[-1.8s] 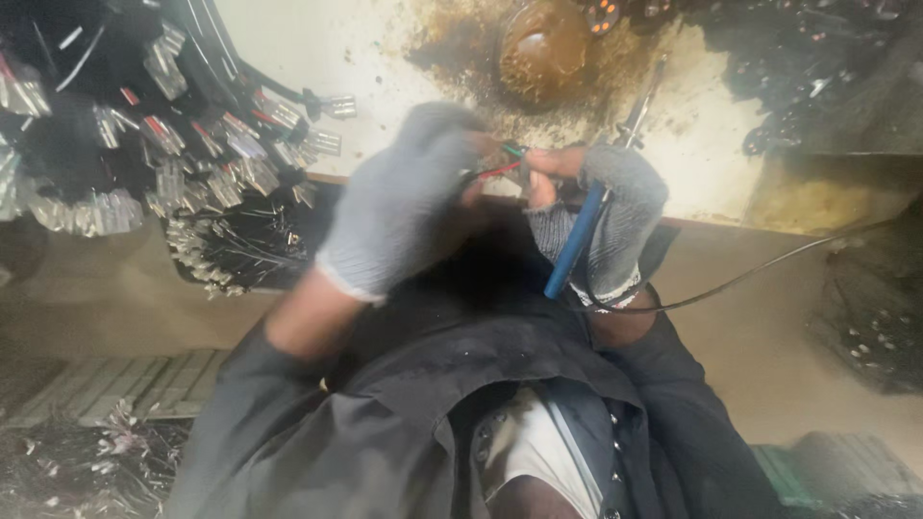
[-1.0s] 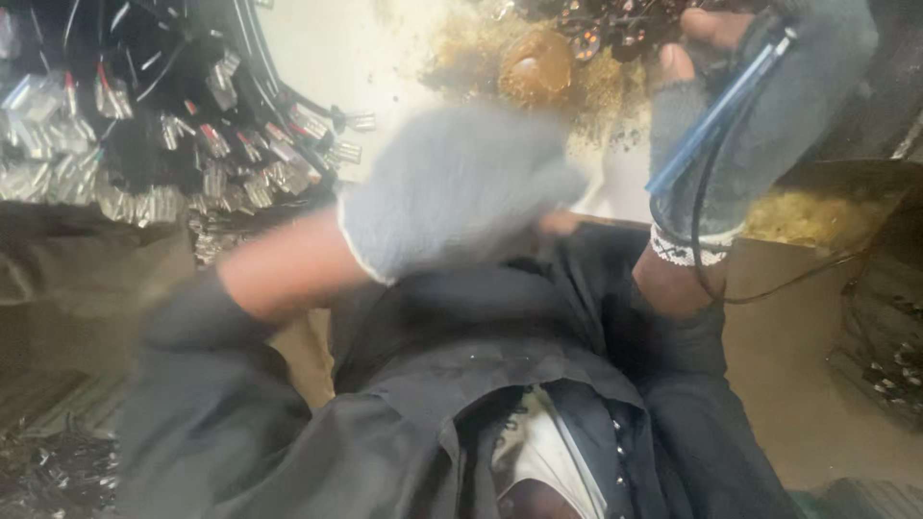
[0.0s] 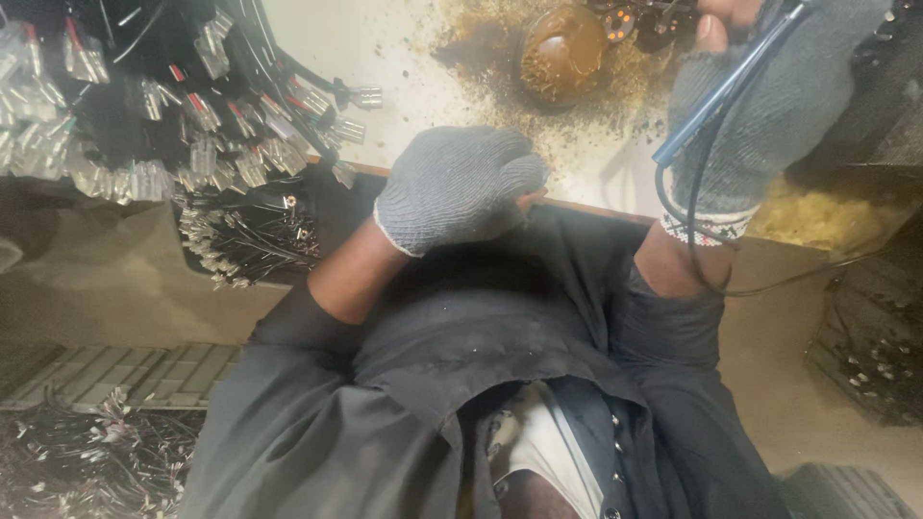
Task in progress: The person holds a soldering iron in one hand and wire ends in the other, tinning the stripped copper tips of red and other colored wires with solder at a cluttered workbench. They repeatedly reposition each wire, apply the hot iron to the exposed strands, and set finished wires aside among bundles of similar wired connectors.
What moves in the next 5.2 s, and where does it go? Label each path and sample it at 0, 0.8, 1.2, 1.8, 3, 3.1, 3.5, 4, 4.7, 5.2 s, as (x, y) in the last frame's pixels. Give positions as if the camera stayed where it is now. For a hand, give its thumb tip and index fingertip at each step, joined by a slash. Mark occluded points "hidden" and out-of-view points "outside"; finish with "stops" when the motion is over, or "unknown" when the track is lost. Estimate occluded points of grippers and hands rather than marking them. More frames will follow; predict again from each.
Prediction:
blue-handled soldering iron: (786, 29) (802, 30) (784, 75) (642, 186) (638, 213) (639, 210) (634, 171) (646, 181) (612, 175) (623, 200)
small black disc with copper contacts: hidden hidden hidden hidden hidden hidden hidden (577, 171) (530, 147) (544, 147)
left hand: (530, 192)/(521, 186) (531, 194)/(522, 187) (539, 193)/(533, 180) (526, 201)/(554, 171) (530, 207)/(514, 185) (529, 204)/(515, 186) (514, 164)/(514, 163) (514, 154)/(509, 156) (347, 79)/(323, 79) (167, 40)/outside
right hand: outside outside (771, 23)/(804, 16) (553, 193)/(567, 187) (552, 213)/(557, 201) (558, 213)/(562, 199) (571, 152)/(582, 134) (568, 170)/(585, 163) (528, 160)/(568, 139) (531, 188)/(578, 142)

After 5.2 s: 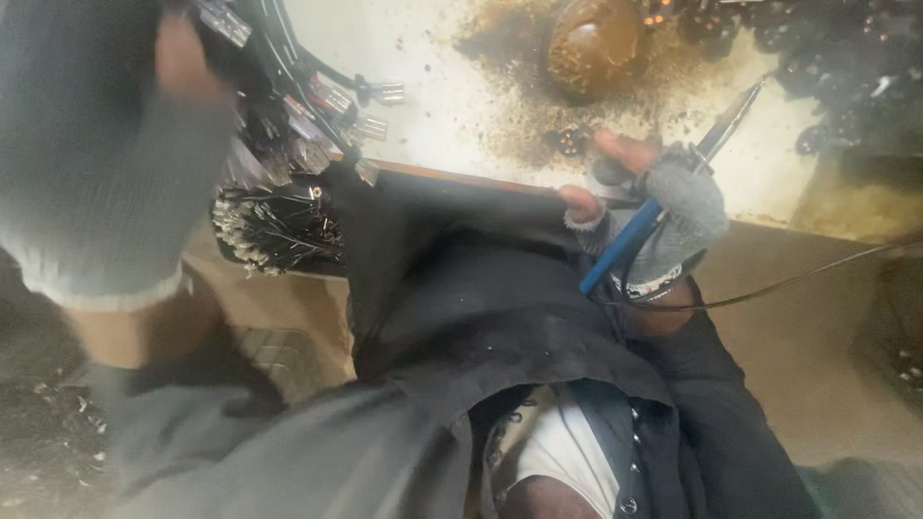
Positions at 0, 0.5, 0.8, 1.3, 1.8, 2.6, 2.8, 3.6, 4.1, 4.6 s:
blue-handled soldering iron: (660, 199) (733, 241) (708, 256) (680, 224) (655, 233) (680, 190) (686, 194) (683, 221) (653, 173) (648, 191)
black cable with red and green wires: hidden (534, 250) (574, 236) (565, 223) (534, 259) (542, 207) (541, 206) (537, 220) (517, 77) (522, 160)
left hand: (190, 47)/outside (439, 277)/(462, 242) (573, 245)/(568, 220) (554, 225)/(548, 215) (537, 286)/(529, 264) (562, 209)/(543, 206) (558, 212)/(559, 204) (559, 208)/(544, 205) (562, 84)/(538, 86) (545, 160)/(532, 157)
right hand: (561, 187)/(613, 136) (603, 243)/(629, 198) (581, 249)/(606, 204) (576, 233)/(585, 198) (585, 231)/(588, 202) (583, 207)/(591, 187) (581, 202)/(593, 193) (577, 211)/(597, 204) (570, 159)/(597, 151) (568, 184)/(600, 155)

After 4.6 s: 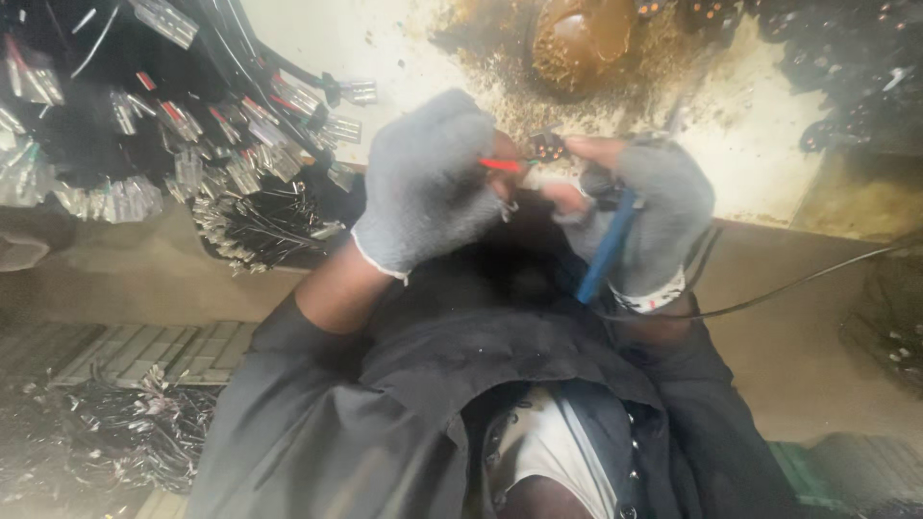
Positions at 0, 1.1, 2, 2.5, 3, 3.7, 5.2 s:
blue-handled soldering iron: (632, 195) (615, 240) (595, 248) (598, 248) (598, 250) (609, 233) (672, 208)
black cable with red and green wires: (498, 163) (537, 159) (538, 159) (538, 161) (534, 162) (537, 163) (542, 180)
left hand: (522, 162)/(508, 160) (520, 167)/(517, 149) (526, 168)/(516, 147) (526, 173)/(525, 145) (528, 170)/(531, 147) (527, 167)/(518, 152) (541, 209)/(532, 196)
right hand: (546, 189)/(581, 155) (587, 236)/(597, 210) (570, 243)/(576, 229) (573, 246)/(581, 223) (570, 241)/(575, 219) (581, 223)/(591, 201) (563, 191)/(571, 183)

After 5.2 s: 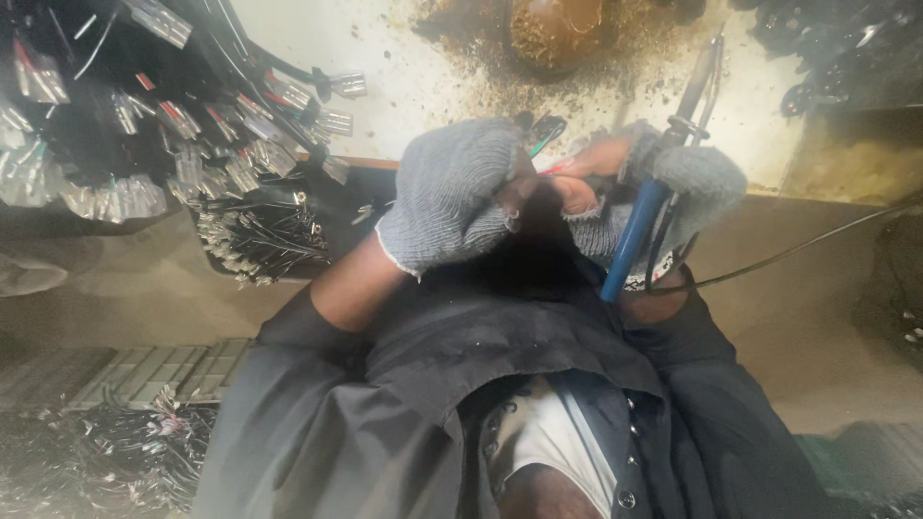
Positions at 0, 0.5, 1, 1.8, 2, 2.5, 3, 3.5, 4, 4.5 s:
blue-handled soldering iron: (659, 180) (660, 184) (688, 169) (675, 175) (654, 169) (655, 190) (664, 146) (646, 164) (648, 174) (599, 196)
black cable with red and green wires: (531, 161) (535, 168) (516, 165) (526, 165) (526, 159) (524, 161) (470, 56) (473, 61) (480, 122) (518, 243)
small black disc with copper contacts: (548, 128) (551, 120) (543, 111) (546, 119) (548, 116) (539, 113) outside outside (518, 96) (548, 186)
left hand: (531, 189)/(521, 176) (541, 186)/(527, 167) (545, 178)/(524, 164) (543, 185)/(528, 168) (542, 176)/(523, 170) (539, 189)/(519, 176) (506, 74)/(480, 67) (507, 73)/(482, 69) (507, 145)/(484, 146) (529, 237)/(515, 210)
right hand: (552, 172)/(559, 164) (556, 180)/(566, 172) (568, 174)/(578, 167) (557, 183)/(570, 175) (556, 181)/(568, 172) (556, 185)/(571, 179) (584, 116)/(602, 118) (576, 122)/(586, 122) (557, 143)/(587, 121) (542, 176)/(551, 159)

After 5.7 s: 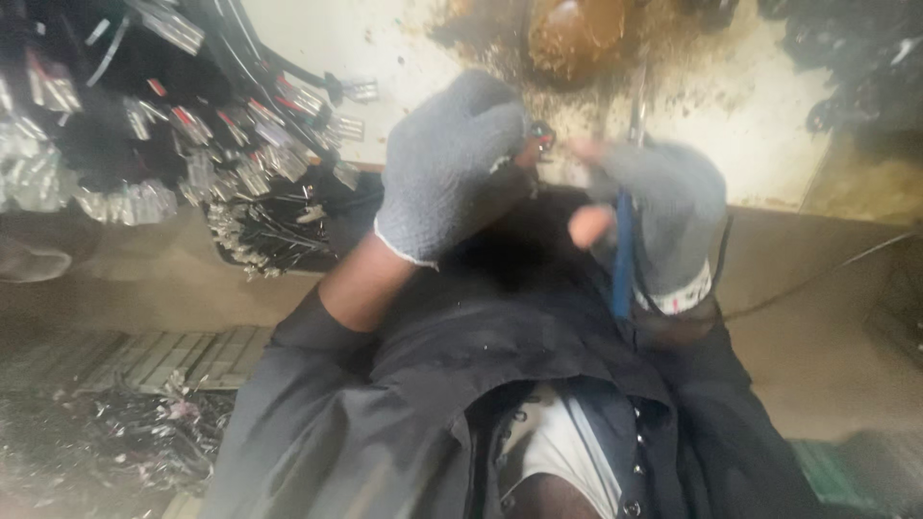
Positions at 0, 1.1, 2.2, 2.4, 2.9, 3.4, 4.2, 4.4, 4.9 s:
blue-handled soldering iron: (627, 195) (595, 235) (598, 238) (595, 236) (853, 84) (736, 148) (666, 132) (628, 169) (665, 178)
small black disc with copper contacts: hidden hidden hidden hidden hidden (630, 139) (608, 110) stops
left hand: (538, 138)/(514, 138) (525, 152)/(521, 134) (537, 156)/(530, 132) (532, 156)/(524, 135) (539, 135)/(526, 135) stops
right hand: (556, 196)/(581, 146) (583, 213)/(580, 228) (570, 225)/(574, 204) (569, 228)/(576, 209) (731, 117)/(784, 78) (663, 137)/(733, 115) (599, 111)/(621, 116) (601, 123)/(595, 129) (604, 148)/(610, 120)

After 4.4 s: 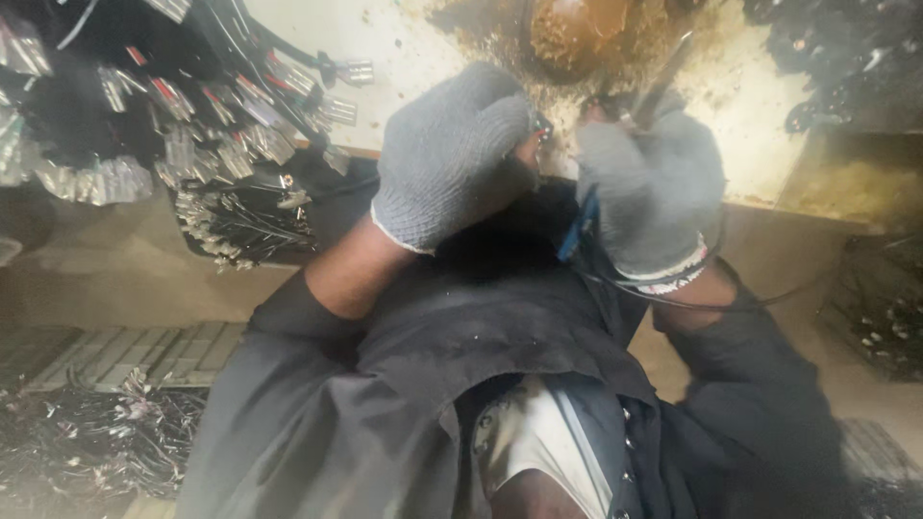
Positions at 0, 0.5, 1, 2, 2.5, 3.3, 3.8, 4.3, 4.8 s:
blue-handled soldering iron: (613, 166) (650, 174) (609, 184) (697, 169) (641, 140) (650, 139) (661, 156) (662, 202) (630, 266)
black cable with red and green wires: hidden hidden hidden hidden hidden hidden hidden (519, 228) (515, 179)
left hand: (536, 132)/(522, 127) (530, 129)/(522, 126) (515, 152)/(514, 126) (810, 287)/(839, 259) (512, 373)/(524, 342) outside (176, 8)/outside (464, 278)/(477, 237) (515, 207)/(516, 172)
right hand: (588, 120)/(583, 125) (593, 143)/(599, 117) (553, 153)/(549, 133) (619, 142)/(656, 108) (640, 105)/(642, 104) (628, 108)/(657, 110) (591, 119)/(648, 90) (541, 204)/(564, 183) (551, 217)/(564, 214)

